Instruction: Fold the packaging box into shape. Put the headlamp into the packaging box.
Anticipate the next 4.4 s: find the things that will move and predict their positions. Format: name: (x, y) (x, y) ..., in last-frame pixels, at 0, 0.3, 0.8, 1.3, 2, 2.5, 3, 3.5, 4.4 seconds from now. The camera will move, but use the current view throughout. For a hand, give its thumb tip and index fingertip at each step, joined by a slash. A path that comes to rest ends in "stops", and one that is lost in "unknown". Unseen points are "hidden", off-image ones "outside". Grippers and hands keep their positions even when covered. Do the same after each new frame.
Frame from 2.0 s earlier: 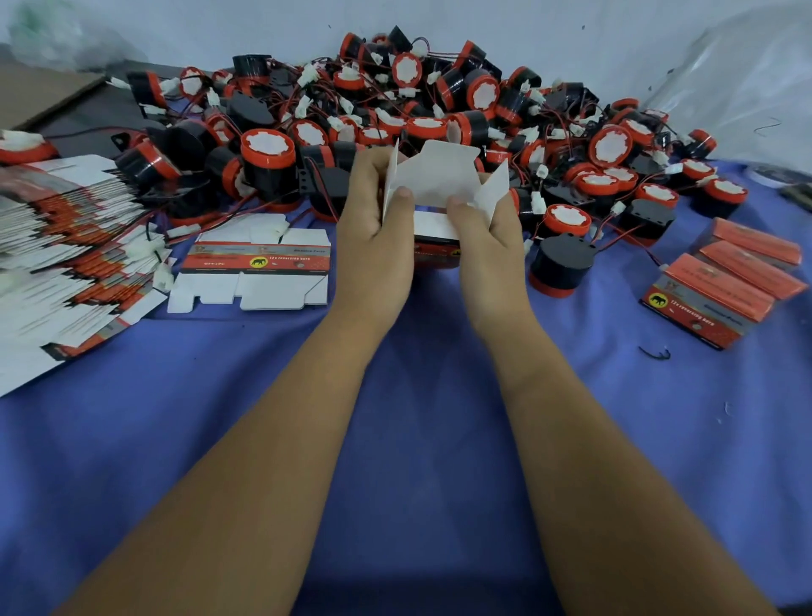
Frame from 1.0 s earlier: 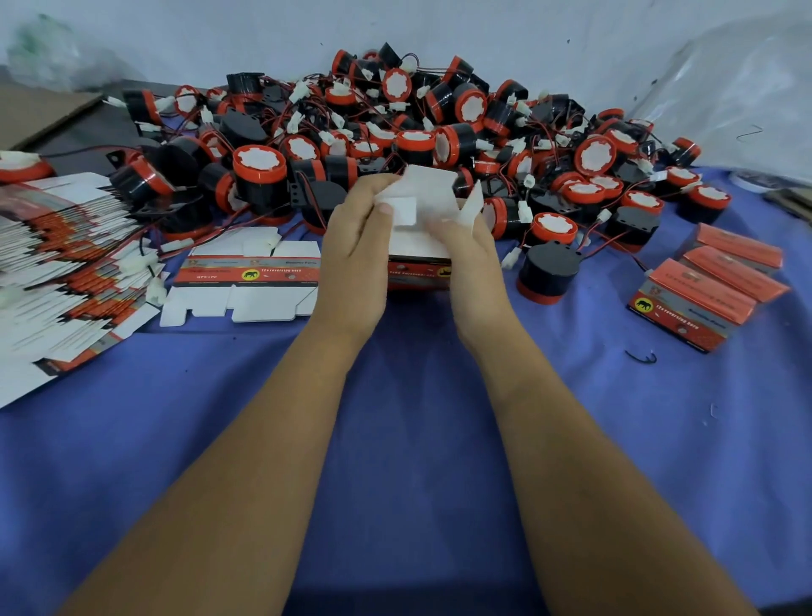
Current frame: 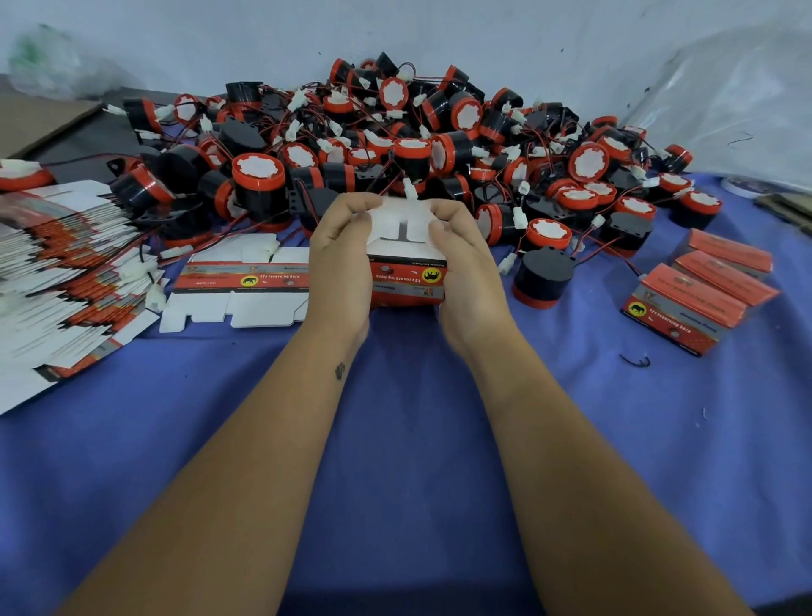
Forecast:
red and white packaging box: (406, 257) (407, 264) (412, 262) (416, 234) (414, 249) (390, 237) (383, 216) (384, 229) (418, 261)
black and red headlamp: (543, 278) (543, 278) (543, 278) (543, 278) (498, 265) (469, 256) (462, 254) (450, 240) (515, 206)
left hand: (369, 224)/(390, 206) (386, 234)/(395, 227) (394, 249)/(405, 213) (380, 195)/(391, 171) (431, 266)/(381, 215) (407, 254)/(354, 212) (372, 200)/(370, 206) (384, 211)/(350, 230) (387, 251)/(384, 201)
right hand: (425, 231)/(409, 212) (413, 248)/(410, 222) (418, 260)/(424, 211) (460, 202)/(419, 226) (502, 243)/(532, 212) (444, 267)/(489, 233) (480, 282)/(496, 235) (453, 247)/(469, 260) (484, 218)/(537, 184)

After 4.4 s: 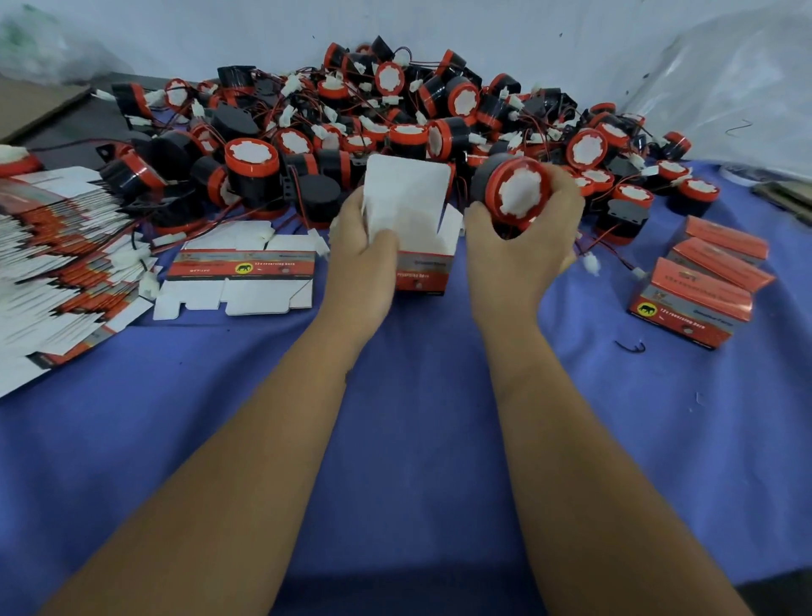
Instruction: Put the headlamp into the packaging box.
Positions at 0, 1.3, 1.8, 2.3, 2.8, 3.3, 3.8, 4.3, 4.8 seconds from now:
red and white packaging box: (415, 248) (403, 243) (413, 258) (417, 265) (420, 267) (417, 266) (407, 261) (410, 260) (401, 258)
black and red headlamp: (513, 191) (398, 246) (391, 250) (402, 254) (394, 244) (400, 253) (389, 243) stops
left hand: (383, 238)/(380, 186) (388, 214)/(391, 202) (390, 242)/(388, 204) (393, 242)/(397, 212) (416, 232)/(406, 212) (400, 249)/(405, 206) (403, 232)/(386, 203) (415, 230)/(388, 202) (351, 214)/(397, 203)
right hand: (481, 203)/(535, 168) (403, 239)/(413, 268) (486, 226)/(492, 221) (440, 186)/(429, 185) (425, 193)/(405, 231) (417, 221)/(419, 194) (427, 243)/(417, 241) (423, 234)/(427, 182) (423, 238)/(444, 198)

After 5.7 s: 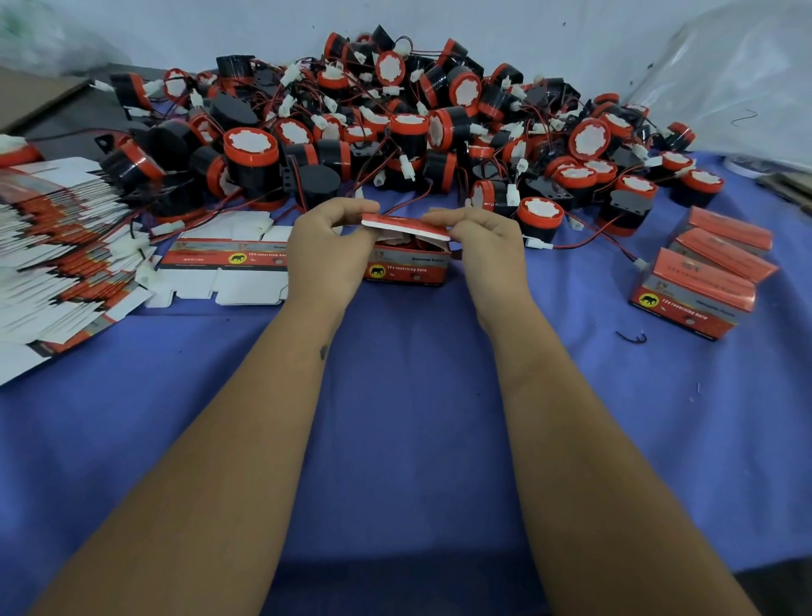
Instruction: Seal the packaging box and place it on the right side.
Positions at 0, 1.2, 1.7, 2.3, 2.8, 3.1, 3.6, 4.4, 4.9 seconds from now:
red and white packaging box: (406, 251) (411, 239) (409, 244) (408, 243) (411, 239) (416, 238) (415, 239) (414, 231) (453, 258)
left hand: (374, 222)/(381, 203) (390, 236)/(395, 202) (395, 226)/(404, 204) (381, 223)/(396, 205) (377, 231)/(396, 205) (384, 230)/(401, 207) (389, 246)/(397, 214) (392, 241)/(427, 222) (396, 243)/(415, 222)
right hand: (454, 235)/(424, 220) (418, 244)/(424, 204) (425, 231)/(422, 204) (437, 229)/(433, 221) (449, 229)/(444, 209) (450, 225)/(450, 223) (447, 235)/(450, 235) (442, 249)/(447, 250) (440, 252)/(472, 235)

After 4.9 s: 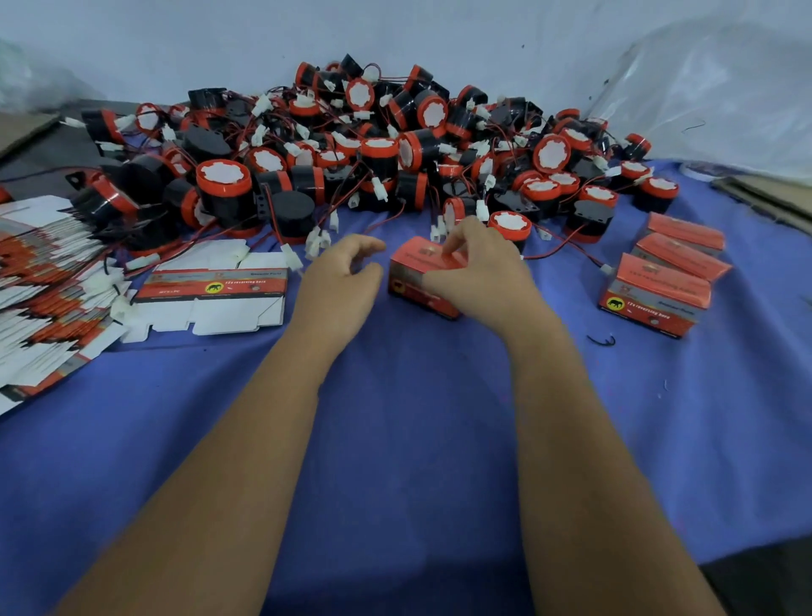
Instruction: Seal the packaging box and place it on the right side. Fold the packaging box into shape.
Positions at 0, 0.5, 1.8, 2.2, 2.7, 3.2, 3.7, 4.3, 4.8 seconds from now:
red and white packaging box: (426, 276) (565, 274) (636, 296) stops
red and white packaging box: hidden hidden hidden hidden (326, 255) (392, 176) (455, 166) (406, 194) (395, 231)
flat unfolded packaging box: (209, 287) (209, 287) (244, 291) (267, 257) (289, 246) (291, 266) (222, 291) stops
left hand: (371, 264)/(389, 243) (385, 271)/(406, 269) (181, 243)/(196, 218) (174, 210)/(177, 184) (254, 203)/(243, 184) (232, 232)/(247, 230) (426, 181)/(417, 161) (300, 204)/(321, 204) (363, 206)/(376, 183)
right hand: (414, 270)/(444, 253) (457, 266)/(452, 235) (248, 332)/(259, 297) (320, 281)/(294, 267) (349, 250)/(349, 252) (439, 213)/(437, 223) (486, 221)/(488, 230) (451, 222)/(449, 221) (435, 219)/(429, 209)

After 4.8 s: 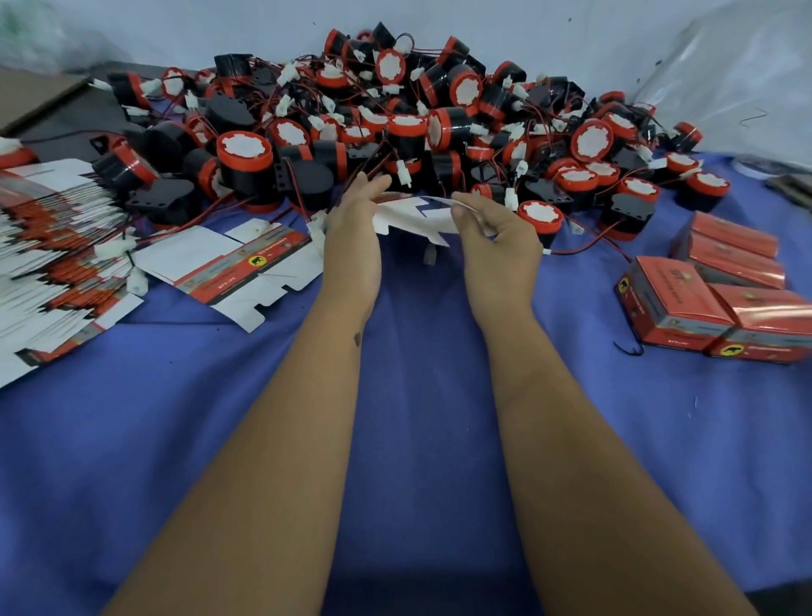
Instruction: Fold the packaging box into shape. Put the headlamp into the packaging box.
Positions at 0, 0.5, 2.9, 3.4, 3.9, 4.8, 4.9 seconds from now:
red and white packaging box: (416, 216) (393, 225) (400, 227) (400, 236) (401, 223) (393, 207) (391, 192)
left hand: (385, 187)/(400, 163) (356, 195)/(375, 194) (365, 200)/(378, 169) (373, 220)/(388, 190) (332, 180)/(364, 164) (396, 194)/(364, 193) (387, 178)/(368, 186)
right hand: (459, 206)/(454, 194) (435, 192)/(427, 169) (420, 199)/(414, 179) unknown

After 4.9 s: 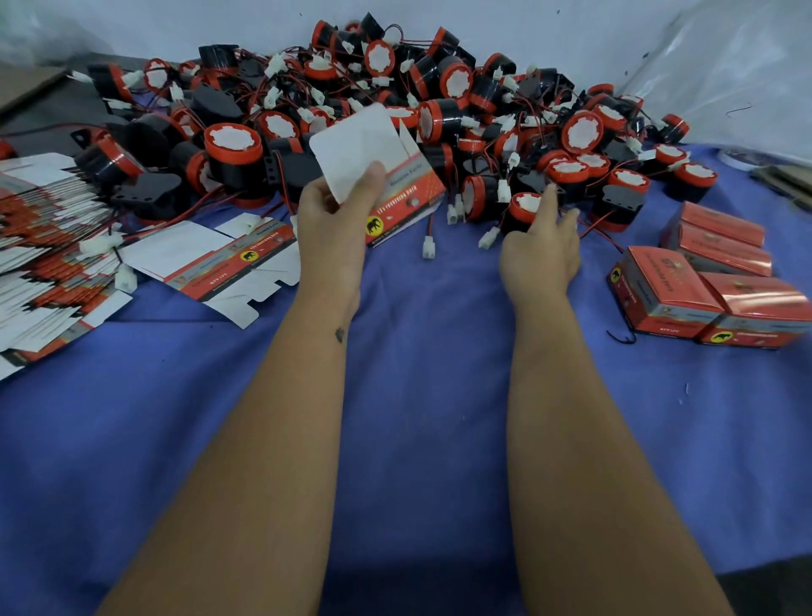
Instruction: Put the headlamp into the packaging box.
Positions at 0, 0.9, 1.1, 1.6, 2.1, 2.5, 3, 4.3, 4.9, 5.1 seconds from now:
red and white packaging box: (384, 184) (407, 216) (410, 220) (376, 197) (385, 197) (394, 211) (330, 196) (414, 235) (413, 235) (406, 234)
black and red headlamp: (524, 212) (508, 178) (513, 195) (405, 190) (391, 209) (393, 231) (322, 211) (395, 231) stops
left hand: (380, 169)/(361, 178) (415, 213)/(376, 180) (391, 213)/(373, 182) (365, 181)/(373, 177) (366, 180)/(380, 183) (380, 200)/(378, 172) (265, 176)/(289, 181) (419, 222)/(393, 164) (405, 234)/(370, 157) (394, 224)/(334, 160)
right hand: (526, 239)/(552, 186) (510, 165)/(518, 168) (525, 165)/(508, 167) (387, 213)/(412, 141) (377, 231)/(395, 168) (377, 225)/(384, 221) (373, 226)/(397, 260) unknown

